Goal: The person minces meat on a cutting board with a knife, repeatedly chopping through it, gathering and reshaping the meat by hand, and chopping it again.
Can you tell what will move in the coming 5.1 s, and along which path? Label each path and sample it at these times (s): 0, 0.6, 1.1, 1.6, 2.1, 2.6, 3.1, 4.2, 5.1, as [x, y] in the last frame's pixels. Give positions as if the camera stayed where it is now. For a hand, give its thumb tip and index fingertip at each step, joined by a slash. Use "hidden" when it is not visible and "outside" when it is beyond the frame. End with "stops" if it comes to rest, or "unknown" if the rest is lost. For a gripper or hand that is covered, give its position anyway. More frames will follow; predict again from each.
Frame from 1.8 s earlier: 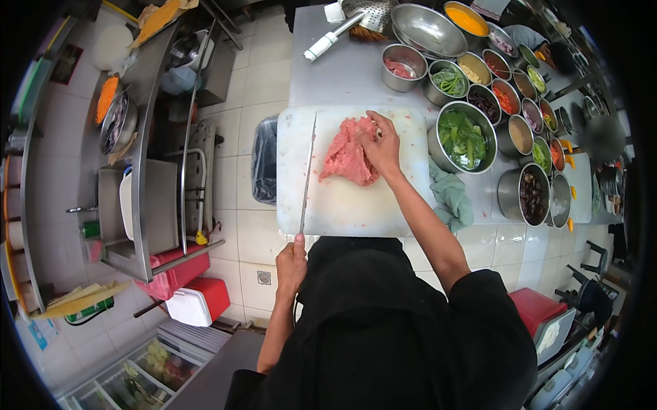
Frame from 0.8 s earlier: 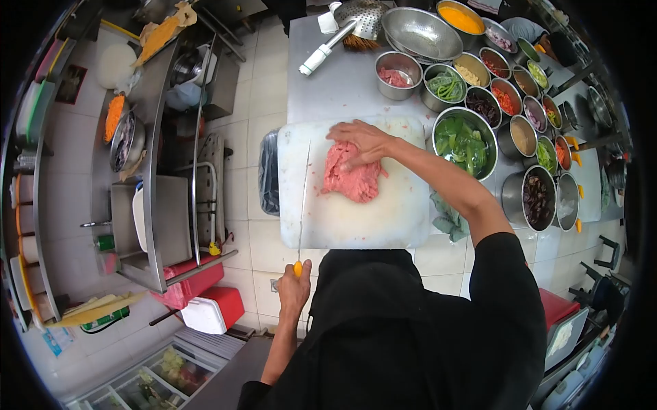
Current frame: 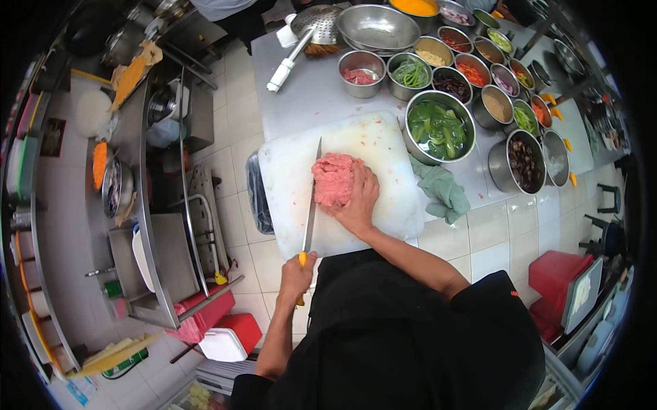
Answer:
long knife with yellow handle: [310, 210] [292, 210] [294, 209] [304, 203] [307, 207] [279, 179] [307, 200] [297, 196] [277, 197]
left hand: [313, 251]/[307, 267] [284, 248]/[283, 268] [284, 246]/[283, 260] [294, 235]/[290, 253] [299, 248]/[297, 264] [268, 228]/[281, 248] [287, 232]/[291, 251] [284, 233]/[287, 252] [261, 239]/[271, 259]
right hand: [324, 204]/[356, 165] [315, 185]/[317, 174] [338, 210]/[335, 157] [330, 207]/[343, 165] [320, 184]/[327, 165] [334, 174]/[342, 156] [355, 182]/[358, 171] stops

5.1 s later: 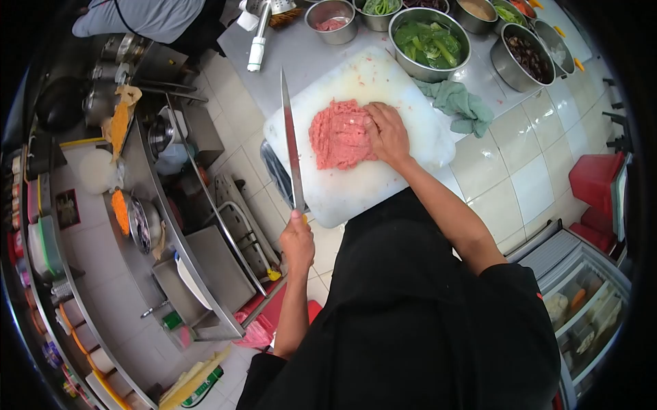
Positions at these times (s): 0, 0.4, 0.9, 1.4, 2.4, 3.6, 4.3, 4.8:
long knife with yellow handle: [295, 164] [310, 178] [308, 170] [323, 153] [313, 159] [324, 143] [325, 161] [318, 156]
left hand: [292, 211]/[310, 231] [301, 215]/[311, 238] [312, 214]/[322, 229] [318, 200]/[330, 221] [320, 202]/[324, 222] [323, 196]/[334, 216] [327, 200]/[333, 218] [314, 202]/[329, 224]

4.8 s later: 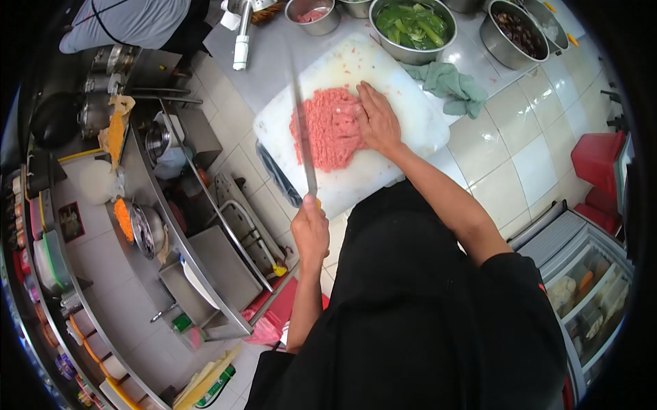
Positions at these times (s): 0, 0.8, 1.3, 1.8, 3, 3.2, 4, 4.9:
long knife with yellow handle: [306, 149] [319, 151] [329, 143] [304, 132] [329, 153] [304, 141] [330, 153] [318, 125]
left hand: [305, 195]/[323, 217] [324, 187]/[332, 202] [325, 187]/[336, 210] [320, 193]/[336, 207] [323, 185]/[331, 210] [317, 194]/[330, 210] [324, 186]/[333, 212] [322, 187]/[341, 203]

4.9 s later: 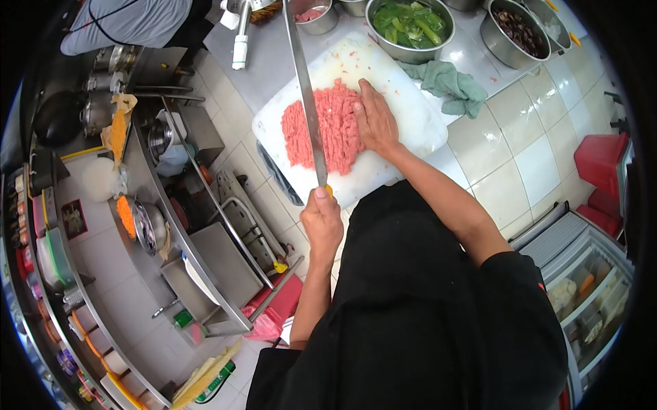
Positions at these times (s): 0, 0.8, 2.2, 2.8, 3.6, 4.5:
long knife with yellow handle: [313, 125] [333, 153] [343, 144] [316, 124] [344, 149] [317, 138]
left hand: [316, 187]/[336, 202] [332, 181]/[334, 201] [336, 181]/[342, 203] [331, 188]/[345, 203] [343, 188]/[342, 208] [319, 189]/[335, 208]

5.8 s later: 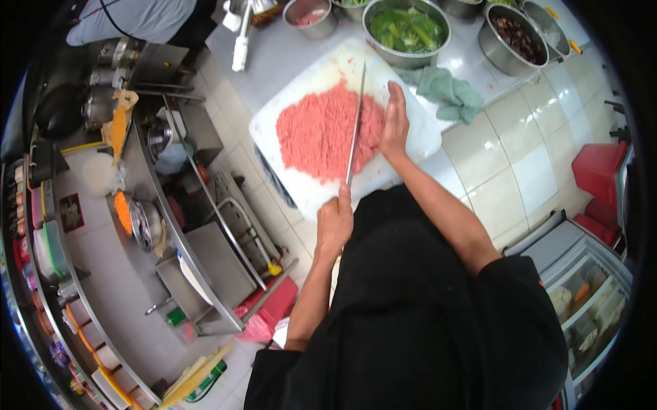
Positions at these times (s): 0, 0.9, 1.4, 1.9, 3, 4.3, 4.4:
long knife with yellow handle: [352, 149] [360, 147] [362, 156] [356, 148] [350, 173] [348, 188] [350, 183]
left hand: [342, 183]/[345, 203] [354, 195]/[358, 209] [351, 195]/[355, 216] [348, 210]/[351, 225] [314, 214]/[312, 224] [311, 219]/[304, 229] [310, 221]/[306, 232]

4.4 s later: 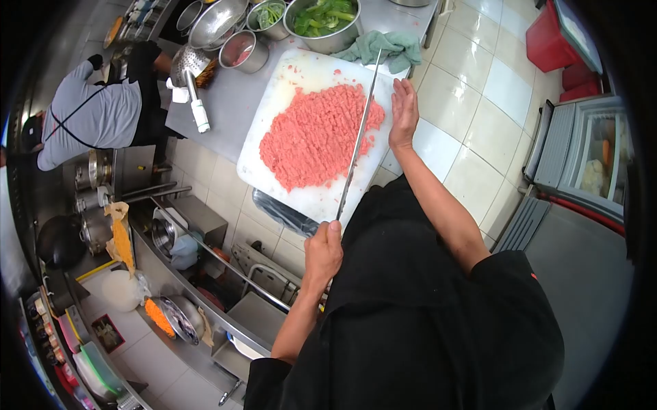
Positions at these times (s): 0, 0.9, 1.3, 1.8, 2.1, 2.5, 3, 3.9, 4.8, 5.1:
long knife with yellow handle: [352, 166] [317, 171] [329, 161] [317, 140] [331, 148] [319, 149] [321, 166] [312, 151] [295, 158] [284, 152]
left hand: [333, 220]/[337, 237] [309, 207]/[317, 231] [316, 205]/[320, 227] [313, 203]/[321, 221] [318, 201]/[322, 224] [311, 203]/[322, 223] [315, 197]/[316, 216] [301, 202]/[310, 226] [292, 200]/[303, 220] [283, 199]/[300, 223]
right hand: [414, 94]/[405, 80] [340, 98]/[348, 78] [383, 92]/[379, 78] [382, 97]/[383, 81] [388, 95]/[389, 79] [385, 96]/[384, 80] [378, 96]/[379, 80] [376, 98]/[379, 81] [370, 98]/[374, 82] [369, 100]/[375, 83]

